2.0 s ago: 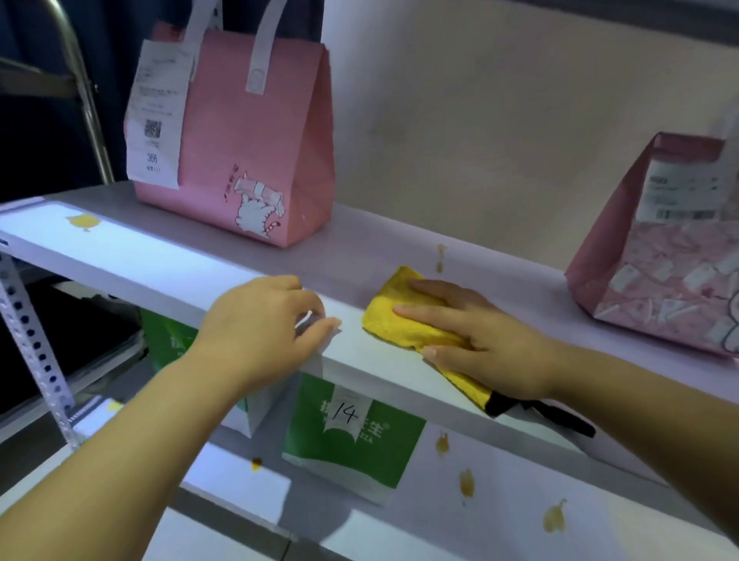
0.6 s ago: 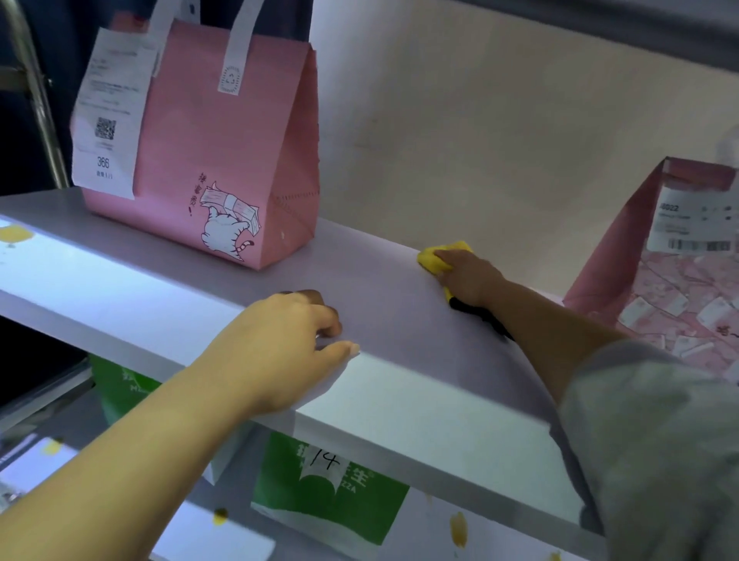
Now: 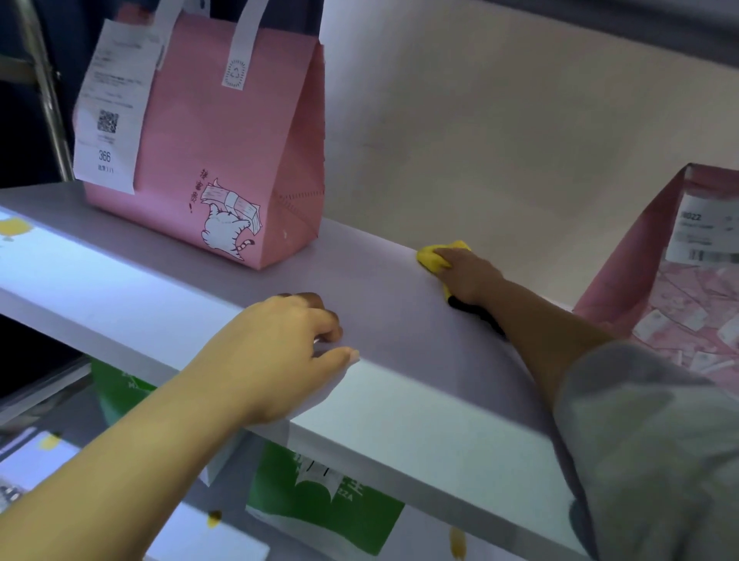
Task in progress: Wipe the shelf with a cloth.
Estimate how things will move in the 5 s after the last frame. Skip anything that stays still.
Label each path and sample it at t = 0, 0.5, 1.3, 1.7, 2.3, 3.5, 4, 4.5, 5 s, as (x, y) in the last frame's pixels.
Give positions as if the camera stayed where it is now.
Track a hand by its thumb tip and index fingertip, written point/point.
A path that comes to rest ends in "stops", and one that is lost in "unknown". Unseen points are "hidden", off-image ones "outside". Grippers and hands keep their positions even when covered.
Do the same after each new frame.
yellow cloth with black trim: (445, 263) (447, 266) (468, 336) (455, 405) (299, 325) (244, 286) (243, 284) (140, 251) (23, 216)
plain pink bag with receipt 366: (202, 141) (202, 141) (202, 141) (202, 141) (202, 141) (270, 146) (310, 167) stops
left hand: (360, 343)/(341, 341) (359, 342)/(339, 341) (346, 334)/(335, 331) (333, 409)/(322, 399) (160, 390)/(164, 357) (200, 183)/(264, 184) (163, 209)/(210, 177) outside outside
right hand: (434, 267)/(426, 269) (437, 271)/(424, 265) (465, 346)/(445, 316) (468, 426)/(431, 386) (338, 351)/(279, 317) (257, 297)/(234, 260) (251, 292)/(237, 263) (152, 261)/(138, 225) (17, 209)/(40, 186)

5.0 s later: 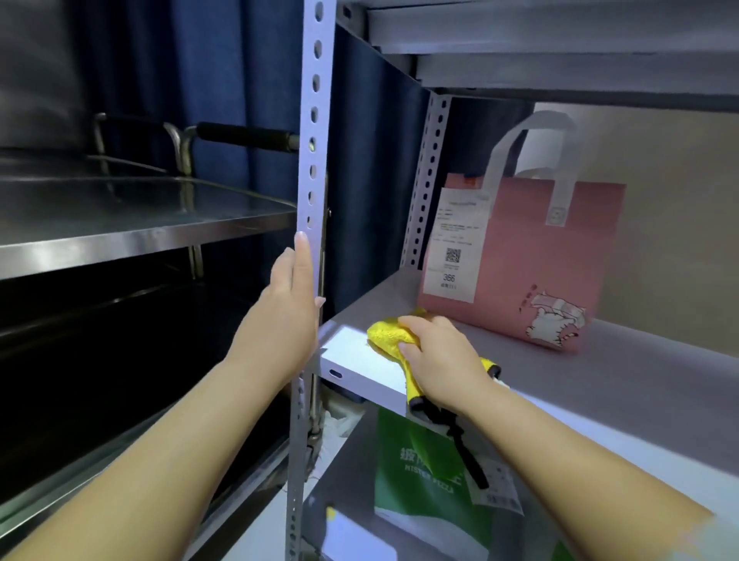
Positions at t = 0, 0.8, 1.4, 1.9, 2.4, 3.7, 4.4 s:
yellow cloth with black trim: (397, 341) (409, 334) (421, 347) (470, 375) (444, 405) outside outside
left hand: (319, 292)/(297, 240) (311, 302)/(304, 237) (311, 307)/(304, 241) (311, 306)/(316, 258) (337, 357)/(327, 304) outside outside
right hand: (402, 338)/(398, 316) (409, 337)/(397, 336) (422, 356)/(406, 341) (467, 380)/(446, 351) (462, 433)/(421, 394) outside outside

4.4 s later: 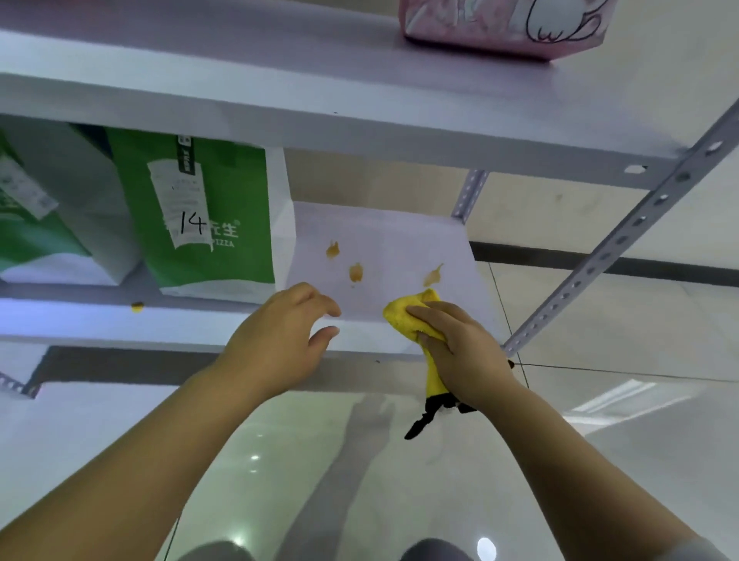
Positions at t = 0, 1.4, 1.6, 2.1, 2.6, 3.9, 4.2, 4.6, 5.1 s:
yellow cloth with black trim: (417, 320) (399, 320) (422, 286) (389, 320) (430, 276) (382, 267) (349, 262) (364, 301) (364, 306)
left hand: (336, 323)/(340, 306) (370, 315)/(368, 305) (367, 305)/(366, 297) (361, 304)/(360, 296) (360, 295)/(358, 288) (321, 318)/(321, 302) (310, 328)/(310, 315) (296, 336)/(300, 330) (286, 333)/(299, 335)
right hand: (423, 333)/(409, 306) (391, 322)/(410, 316) (422, 293)/(438, 284) (390, 346)/(403, 308) (430, 278)/(442, 271) (383, 273)/(391, 256) (349, 271)/(350, 258) (367, 308)/(366, 288) (365, 317)/(362, 293)

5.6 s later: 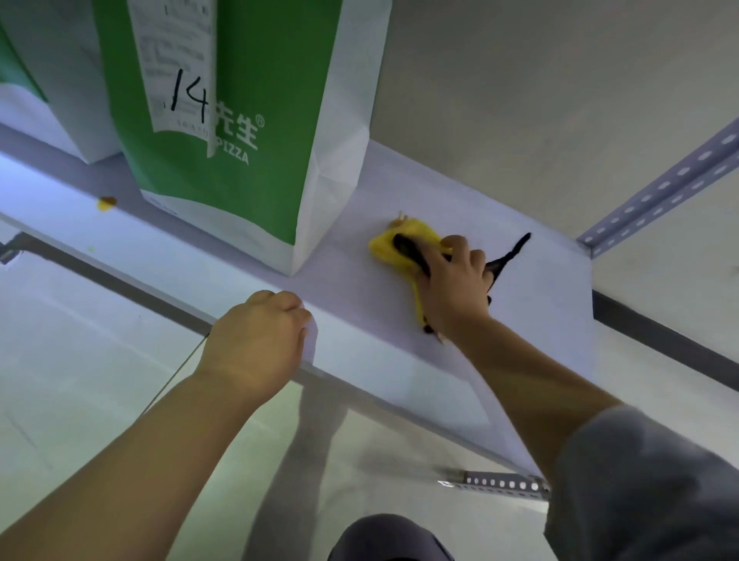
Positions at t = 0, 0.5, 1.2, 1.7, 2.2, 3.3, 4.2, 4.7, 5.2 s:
yellow cloth with black trim: (408, 250) (386, 236) (421, 263) (402, 308) (391, 338) (369, 304) (449, 360) (249, 307) (145, 198)
green pizza bag marked 14: (240, 121) (240, 121) (240, 121) (240, 121) (240, 121) (315, 114) (496, 190) (371, 188) (371, 188)
left hand: (302, 318)/(310, 311) (290, 341)/(299, 340) (298, 323)/(310, 329) (289, 343)/(296, 330) (291, 342)/(295, 337) (209, 172)/(201, 162) (375, 242)/(372, 209) (164, 244)/(172, 214) (31, 232)/(41, 213)
right hand: (416, 261)/(416, 234) (388, 252)/(383, 226) (425, 282)/(427, 251) (406, 333)/(407, 298) (400, 358)/(405, 320) (384, 329)/(375, 290) (461, 382)/(457, 341) (269, 314)/(252, 272) (153, 208)/(152, 182)

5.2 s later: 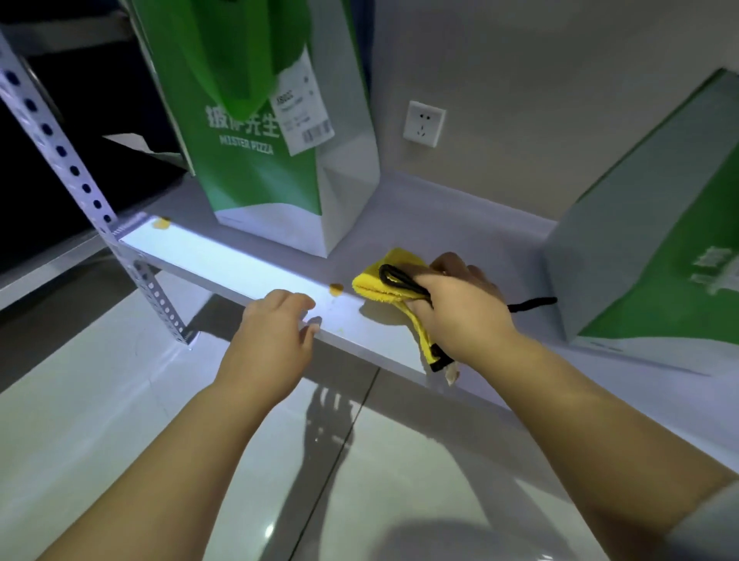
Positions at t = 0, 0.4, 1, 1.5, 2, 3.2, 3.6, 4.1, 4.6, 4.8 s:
yellow cloth with black trim: (396, 285) (357, 274) (353, 300) (384, 328) (369, 315) (423, 253) (424, 251) (367, 277) (181, 232) (169, 216)
green pizza bag labeled JB022: (277, 121) (277, 121) (277, 121) (277, 121) (277, 121) (345, 90) (345, 90) (349, 105) stops
left hand: (310, 321)/(309, 303) (295, 307)/(297, 298) (263, 304)/(285, 291) (267, 306)/(282, 312) (277, 297)/(282, 308) (386, 194)/(334, 138) (380, 207)/(333, 152) (270, 290)/(263, 272) (96, 209)/(28, 154) (67, 132)/outside
right hand: (409, 292)/(397, 269) (371, 285)/(347, 259) (368, 308)/(341, 270) (401, 346)/(366, 314) (379, 326)/(351, 295) (426, 266)/(420, 236) (429, 262)/(423, 235) (374, 288)/(363, 265) (196, 247)/(177, 218) (179, 229)/(169, 201)

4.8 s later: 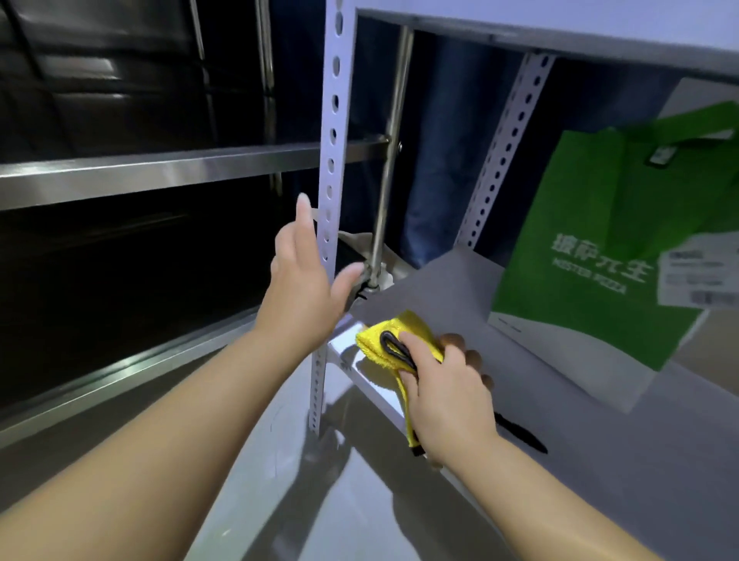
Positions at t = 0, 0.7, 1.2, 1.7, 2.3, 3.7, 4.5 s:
yellow cloth with black trim: (396, 345) (363, 330) (369, 331) (376, 337) (430, 394) outside hidden
left hand: (359, 259)/(301, 190) (347, 231)/(306, 179) (351, 235)/(311, 179) (348, 237)/(315, 180) (380, 360)/(372, 327) outside/(554, 533) unknown
right hand: (402, 362)/(400, 329) (364, 344)/(351, 322) (364, 344)/(355, 320) (372, 350)/(358, 329) (435, 410)/(419, 379) outside/(594, 556) unknown

